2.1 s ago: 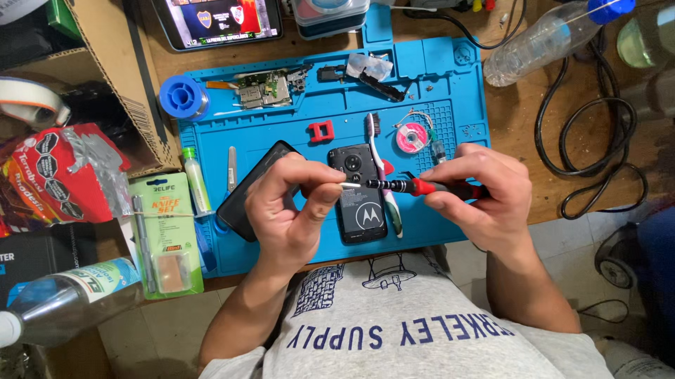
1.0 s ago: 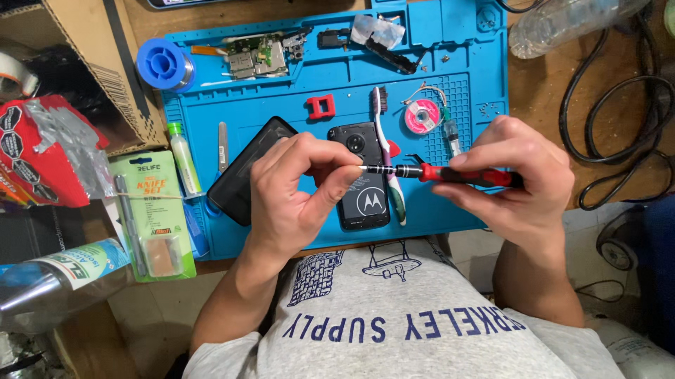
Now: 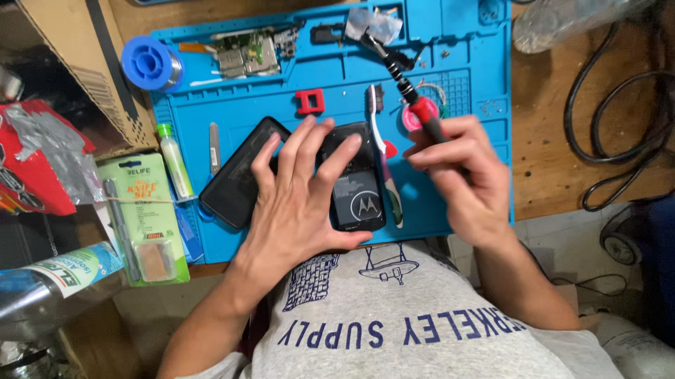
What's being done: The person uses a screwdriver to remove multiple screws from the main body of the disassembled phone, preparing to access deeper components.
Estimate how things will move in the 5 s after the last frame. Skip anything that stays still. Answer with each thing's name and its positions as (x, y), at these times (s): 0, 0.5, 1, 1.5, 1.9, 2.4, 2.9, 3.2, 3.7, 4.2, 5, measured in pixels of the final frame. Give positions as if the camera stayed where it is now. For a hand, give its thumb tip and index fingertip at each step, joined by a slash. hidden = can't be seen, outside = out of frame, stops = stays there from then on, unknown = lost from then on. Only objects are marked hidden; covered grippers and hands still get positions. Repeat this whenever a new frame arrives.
red and black screwdriver: (422, 108) (401, 105) (365, 130) (391, 142) (400, 145) (385, 138) (388, 134) (398, 131) (456, 154) (459, 164) (456, 164)
black Motorola phone with exposed battery: (354, 177) (354, 175) (320, 200) (322, 203) (322, 204) (320, 198) (321, 195) (324, 190) (316, 179) (312, 179) (322, 183)
small silver screwdriver bit: (374, 43) (374, 27) (332, 63) (365, 60) (377, 61) (360, 60) (366, 56) (385, 52) (385, 111) (379, 184) (369, 174)
left hand: (370, 244)/(353, 145) (370, 290)/(273, 139) (240, 183)/(338, 132) (241, 179)/(365, 152) (240, 180)/(368, 155) (249, 166)/(351, 148) (260, 159)/(355, 145) (272, 164)/(351, 132) (268, 153)/(343, 140) (263, 152)/(336, 137) (278, 154)/(353, 150)
right hand: (434, 167)/(419, 166) (388, 186)/(423, 169) (359, 223)/(390, 190) (371, 237)/(412, 208) (372, 238)/(418, 213) (364, 229)/(405, 199) (365, 221)/(404, 198) (366, 215)/(409, 196) (515, 204)/(505, 168) (536, 171)/(513, 126) (533, 183)/(525, 143)

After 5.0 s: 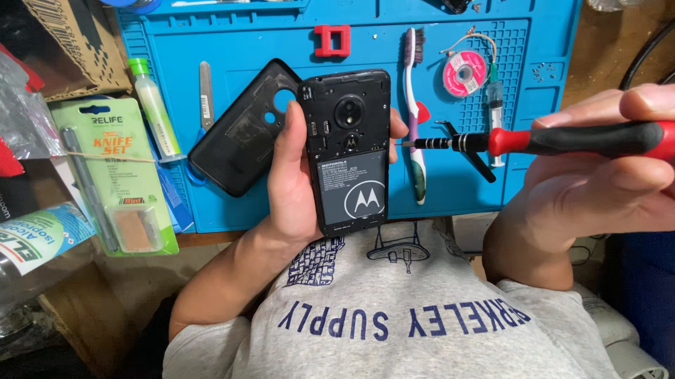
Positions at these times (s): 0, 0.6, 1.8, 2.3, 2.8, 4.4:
red and black screwdriver: (527, 141) (556, 115) (523, 131) (520, 132) (519, 134) (509, 139)
black Motorola phone with exposed battery: (347, 153) (330, 142) stops
small silver screwdriver bit: (407, 144) (429, 100) (418, 136) (414, 140) (413, 142) (407, 151)
left hand: (293, 111)/(389, 112) (261, 104)/(364, 91) (244, 117)/(354, 102) (239, 111)/(360, 96) (236, 114)/(362, 78) (245, 111)/(365, 101)
right hand: (662, 181)/(622, 120) (668, 169)/(580, 126) (623, 154)/(567, 139) (627, 157)/(590, 102) (632, 158)/(597, 106) (606, 149)/(577, 108)

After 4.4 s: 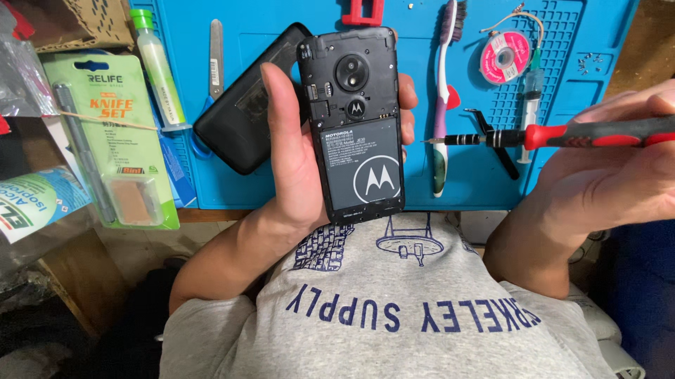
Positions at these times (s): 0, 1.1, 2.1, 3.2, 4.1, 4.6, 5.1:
red and black screwdriver: (554, 136) (515, 210) (493, 206) (535, 197) (530, 199) (533, 198) (535, 195)
small silver screwdriver bit: (435, 140) (399, 210) (377, 204) (417, 194) (411, 189) stops
left hand: (266, 81)/(403, 80) (264, 85)/(383, 70) (263, 86)/(377, 62) (274, 79)/(399, 77) (272, 83)/(393, 76) stops
right hand: outside/(638, 107) (625, 251)/(590, 197) (569, 246)/(530, 194) (652, 235)/(609, 185) (620, 243)/(582, 190) (632, 245)/(610, 192) (634, 242)/(607, 197)

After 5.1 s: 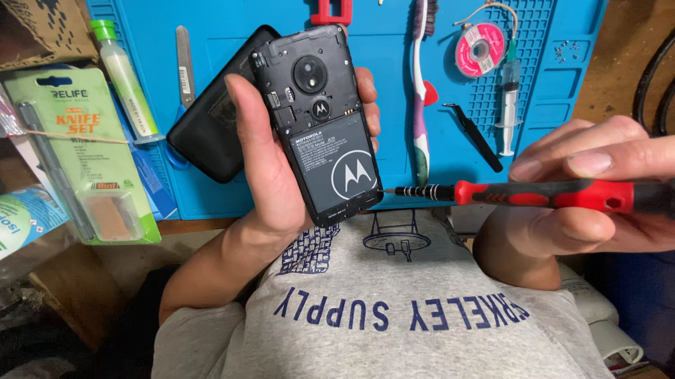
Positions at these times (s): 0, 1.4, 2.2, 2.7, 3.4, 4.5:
red and black screwdriver: (506, 194) (450, 186) (451, 190) (452, 192) (454, 192) (459, 187)
small silver screwdriver bit: (388, 191) (369, 174) stops
left hand: (233, 94)/(353, 78) (287, 84)/(335, 29) (281, 80)/(332, 25) (277, 78)/(331, 24) (276, 82)/(332, 26) (270, 79)/(329, 23)
right hand: (598, 241)/(579, 192) (475, 191)/(468, 178) (474, 216)/(468, 186) (477, 197)/(468, 195) (481, 198)/(483, 190) (478, 206)/(493, 177)

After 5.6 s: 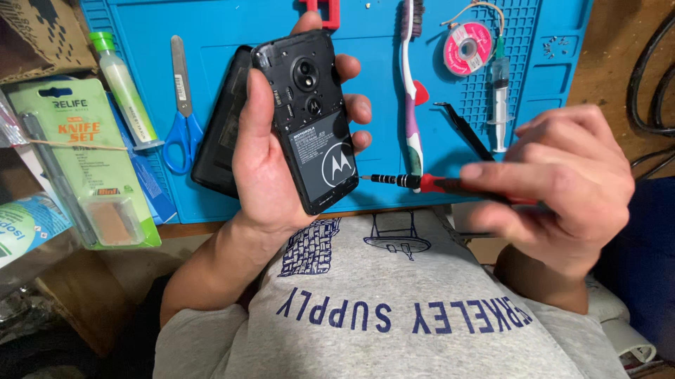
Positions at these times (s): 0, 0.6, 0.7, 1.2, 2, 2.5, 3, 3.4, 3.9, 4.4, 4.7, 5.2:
red and black screwdriver: (448, 185) (439, 184) (437, 183) (439, 183) (444, 186) (442, 186) (439, 178) (444, 179) (447, 194) (445, 182) (449, 180) (462, 176)
black Motorola phone with exposed battery: (311, 121) (309, 119) (309, 119) (311, 122) (314, 121) (314, 122) (311, 122) (314, 125) (314, 134) (307, 131) (306, 128) (307, 124)
small silver screwdriver bit: (365, 177) (360, 175) (359, 174) (360, 177) (364, 178) (364, 178) (358, 175) (357, 181) (357, 199) (359, 188) (361, 184) (372, 183)
left hand: (254, 84)/(312, 24) (254, 83)/(308, 24) (254, 84)/(308, 26) (262, 85)/(314, 29) (260, 80)/(316, 27) (261, 82)/(314, 26) (260, 85)/(309, 28) (268, 89)/(315, 30) (270, 97)/(311, 42) (253, 97)/(301, 36) (253, 94)/(301, 33) (245, 92)/(299, 27)
right hand: (468, 234)/(475, 173) (475, 189)/(472, 180) (468, 213)/(469, 188) (460, 222)/(459, 177) (477, 207)/(468, 177) (460, 221)/(462, 171) (471, 182)/(463, 161) (476, 176)/(463, 154) (460, 217)/(465, 168) (468, 188)/(469, 155) (476, 203)/(472, 154) (497, 187)/(505, 147)

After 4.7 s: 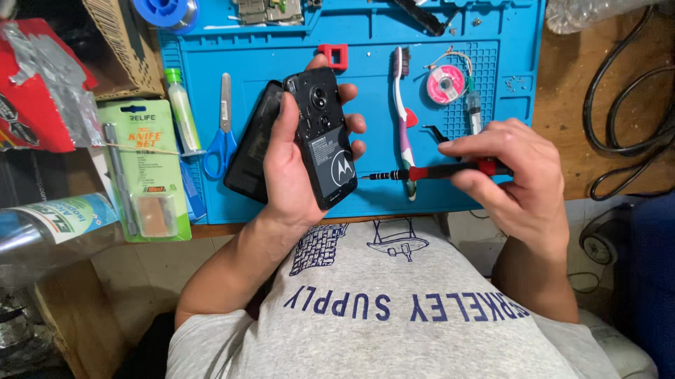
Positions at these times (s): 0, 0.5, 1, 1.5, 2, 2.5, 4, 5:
red and black screwdriver: (432, 172) (443, 170) (471, 146) (495, 141) (447, 127) (390, 151) (335, 152) (293, 139)
black Motorola phone with exposed battery: (322, 138) (322, 135) (343, 134) (370, 140) (370, 134) stops
black curved tweezers: (437, 135) (437, 135) (437, 135) (437, 135) (437, 135) (437, 135) (436, 162) (392, 156)
small silver screwdriver bit: (364, 177) (373, 178) (389, 151) (411, 137) (409, 72) (389, 108) (337, 130) (273, 90)
left hand: (287, 104)/(321, 68) (281, 103)/(320, 65) (314, 103)/(354, 65) (362, 132)/(356, 71) (397, 177)/(390, 123) (382, 181)/(381, 158) (360, 164)/(356, 153) (350, 154)/(343, 152)
right hand: (453, 187)/(449, 152) (470, 176)/(473, 146) (518, 151)/(527, 123) (558, 148)/(548, 138) (470, 162)/(488, 155) (385, 200)/(406, 195) (426, 172)/(439, 167) (408, 160)/(398, 172)

